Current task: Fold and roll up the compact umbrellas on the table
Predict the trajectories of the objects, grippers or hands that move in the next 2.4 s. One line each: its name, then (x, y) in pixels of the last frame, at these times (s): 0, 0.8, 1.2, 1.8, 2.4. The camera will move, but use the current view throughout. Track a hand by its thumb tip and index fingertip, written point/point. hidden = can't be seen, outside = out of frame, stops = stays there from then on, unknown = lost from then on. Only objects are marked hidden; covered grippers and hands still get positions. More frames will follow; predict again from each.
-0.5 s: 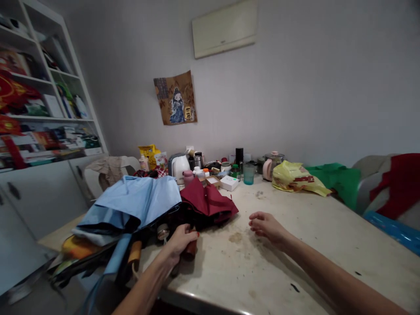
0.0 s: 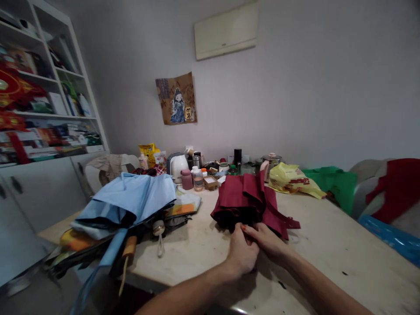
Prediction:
burgundy compact umbrella: (249, 204) (250, 204) (269, 182) (259, 164) (243, 154)
left hand: (257, 243)/(252, 232) (244, 218)/(244, 220) (248, 218)/(245, 213) (257, 196)/(252, 195) (252, 181)/(252, 184)
right hand: (241, 227)/(248, 237) (251, 229)/(253, 227) (257, 224)/(259, 221) (244, 219)/(246, 223) (245, 211)/(246, 199)

